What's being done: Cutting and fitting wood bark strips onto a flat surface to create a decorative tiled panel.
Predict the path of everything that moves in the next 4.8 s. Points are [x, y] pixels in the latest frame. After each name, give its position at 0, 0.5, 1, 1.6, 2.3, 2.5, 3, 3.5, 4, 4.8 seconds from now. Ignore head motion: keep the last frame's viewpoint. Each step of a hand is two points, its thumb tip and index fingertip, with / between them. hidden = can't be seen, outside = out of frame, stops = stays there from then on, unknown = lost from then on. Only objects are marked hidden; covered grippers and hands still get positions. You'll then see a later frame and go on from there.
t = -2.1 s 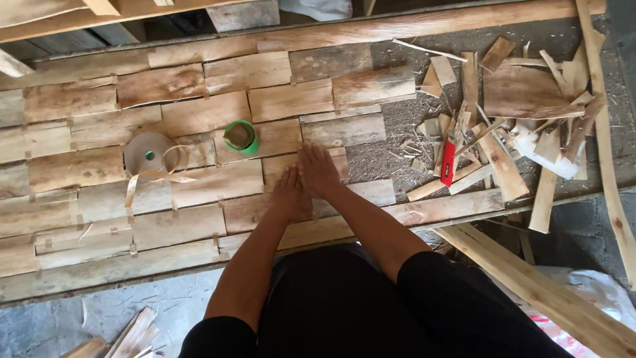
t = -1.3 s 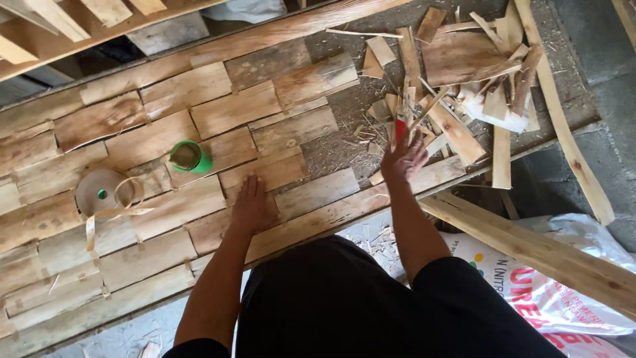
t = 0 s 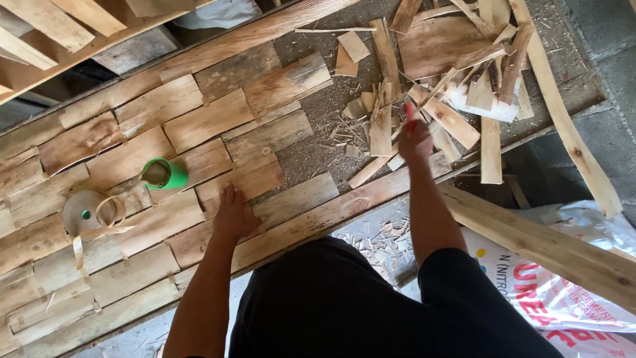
red utility knife: [409, 115] [390, 129] [488, 112] [517, 105] [565, 48] [575, 32] [590, 44] [478, 98] [385, 152] [310, 211]
wide pale rectangular bark sheet: hidden hidden hidden hidden [498, 66] [515, 59] [491, 42] [400, 110] [340, 111] [266, 155]
large reddish-brown bark sheet: [442, 46] [442, 46] [442, 46] [442, 46] [441, 36] [443, 33] [430, 52] stops
narrow dark brown bark strip: [514, 64] [514, 64] [514, 64] [514, 64] [526, 40] [521, 46] [508, 60] [495, 75] stops
left hand: [264, 219]/[236, 187] [265, 218]/[236, 187] [266, 220]/[238, 188] [266, 219]/[237, 187] [264, 219]/[234, 187] [262, 219]/[232, 186] [262, 219]/[233, 188] [262, 219]/[234, 187] [261, 213]/[238, 188] [272, 169]/[269, 160]
right hand: [407, 127]/[410, 123] [379, 145]/[397, 134] [476, 115]/[480, 115] [502, 119]/[514, 104] [542, 60]/[542, 60] [572, 40]/[568, 29] [559, 41]/[557, 42] [447, 100]/[454, 96] [375, 152]/[381, 142] [305, 211]/[306, 205]

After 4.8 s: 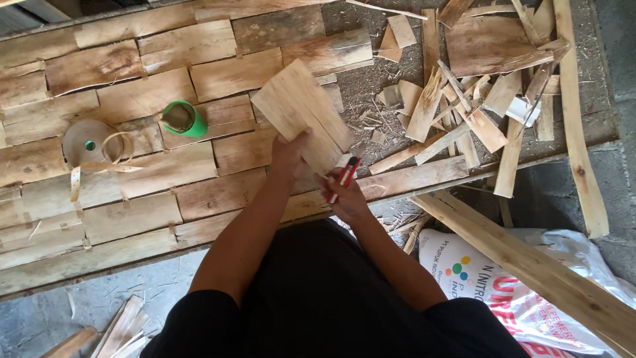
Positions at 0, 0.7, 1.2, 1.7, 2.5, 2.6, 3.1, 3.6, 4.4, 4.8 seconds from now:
red utility knife: [345, 178] [364, 160] [369, 151] [364, 141] [371, 141] [371, 141] [372, 143] [375, 142] [350, 145] [354, 146]
wide pale rectangular bark sheet: [302, 115] [324, 144] [335, 138] [332, 129] [333, 132] [334, 131] [333, 132] [330, 131] [310, 132] [307, 129]
left hand: [309, 130]/[303, 121] [319, 154]/[308, 139] [319, 164]/[310, 134] [321, 165]/[327, 139] [323, 164]/[329, 138] [322, 168]/[328, 140] [322, 176]/[329, 140] [329, 165]/[309, 133] [296, 156]/[283, 137] [312, 163]/[311, 148]
right hand: [330, 179]/[332, 173] [350, 170]/[353, 169] [360, 159]/[363, 160] [356, 151]/[362, 149] [364, 149]/[369, 143] [364, 149]/[370, 144] [366, 151]/[372, 147] [363, 152]/[368, 147] [343, 152]/[351, 149] [346, 151]/[351, 148]

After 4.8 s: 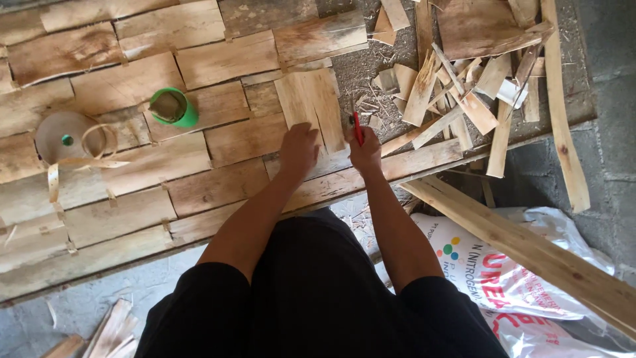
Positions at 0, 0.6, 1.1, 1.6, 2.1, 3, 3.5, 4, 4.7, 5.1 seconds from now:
red utility knife: [358, 128] [357, 111] [328, 83] [327, 83] [328, 82] [329, 92] [334, 103] [338, 114] [343, 131] [346, 141]
left hand: [316, 147]/[315, 130] [327, 145]/[328, 112] [323, 148]/[326, 116] [327, 151]/[324, 111] [326, 148]/[324, 110] [326, 149]/[325, 111] [328, 151]/[326, 112] stops
right hand: [350, 133]/[354, 131] [357, 120]/[360, 96] [332, 96]/[331, 71] [330, 102]/[328, 71] [332, 99]/[328, 72] [337, 105]/[331, 81] [342, 115]/[334, 93] [345, 124]/[338, 106] [351, 144]/[344, 123] [355, 154]/[348, 134]

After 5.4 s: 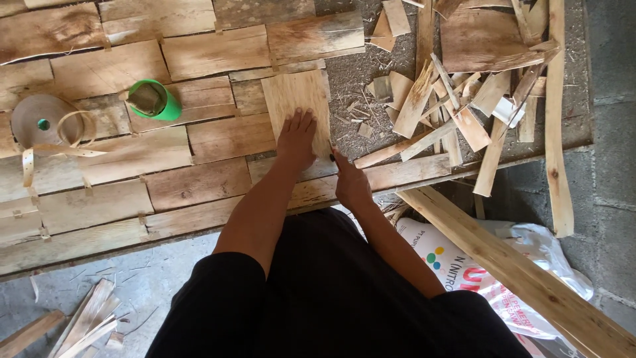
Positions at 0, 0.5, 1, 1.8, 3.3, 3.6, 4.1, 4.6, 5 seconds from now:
red utility knife: [333, 157] [335, 164] [343, 155] [321, 92] [322, 106] [324, 116] [326, 130] [327, 141] [330, 154]
right hand: [342, 174]/[335, 150] [343, 183]/[338, 160] [347, 170]/[346, 147] [325, 103]/[323, 79] [329, 120]/[324, 95] [333, 127]/[326, 106] [332, 146]/[328, 122] [334, 155]/[330, 131] [339, 173]/[333, 149]

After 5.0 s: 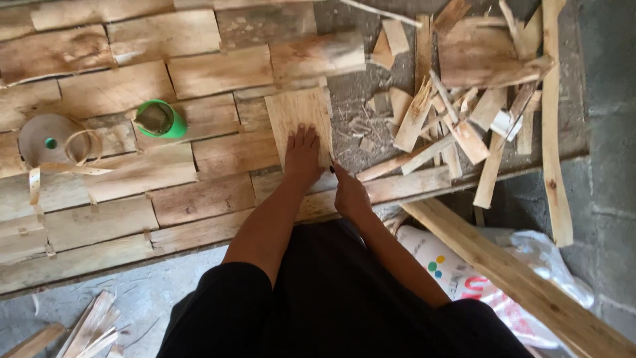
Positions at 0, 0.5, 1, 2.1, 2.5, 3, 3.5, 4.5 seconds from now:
red utility knife: [333, 169] [340, 187] [325, 110] [324, 121] [331, 153] [353, 167] [352, 138] [344, 146]
thin pale bark sliver: hidden hidden hidden hidden [328, 113] [333, 111] [338, 109] [396, 110]
left hand: [323, 170]/[316, 132] [323, 171]/[316, 132] [321, 170]/[316, 133] [321, 169]/[316, 132] [322, 169]/[316, 131] [323, 171]/[317, 132] [310, 162]/[319, 133] [297, 160]/[285, 150]
right hand: [342, 187]/[336, 164] [347, 204]/[341, 181] [327, 123]/[328, 99] [331, 133]/[324, 110] [339, 167]/[334, 145] [350, 176]/[360, 157] [348, 150]/[356, 132] [338, 155]/[345, 147]

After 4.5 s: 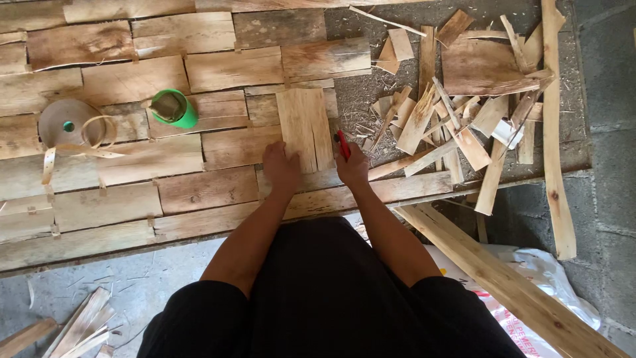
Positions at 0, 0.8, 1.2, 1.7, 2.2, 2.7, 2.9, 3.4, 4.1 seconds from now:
red utility knife: [343, 145] [347, 141] [332, 141] [318, 154] [334, 155] [335, 149] [333, 144] [338, 119] [337, 121]
wide pale rectangular bark sheet: [304, 130] [308, 130] [299, 121] [268, 136] [277, 138] [281, 129] [279, 128] [287, 129] [287, 133]
left hand: [296, 154]/[286, 145] [300, 157]/[291, 151] [295, 152]/[290, 147] [249, 151]/[255, 151] [277, 162]/[273, 155] [293, 160]/[286, 147] [295, 158]/[289, 148] [286, 182]/[286, 174] [291, 177]/[275, 145]
right hand: [336, 153]/[343, 147] [334, 154]/[342, 149] [323, 147]/[323, 144] [307, 163]/[311, 157] [318, 162]/[327, 158] [320, 154]/[326, 152] [318, 151]/[324, 147] [326, 130]/[333, 127] [325, 133]/[332, 125]

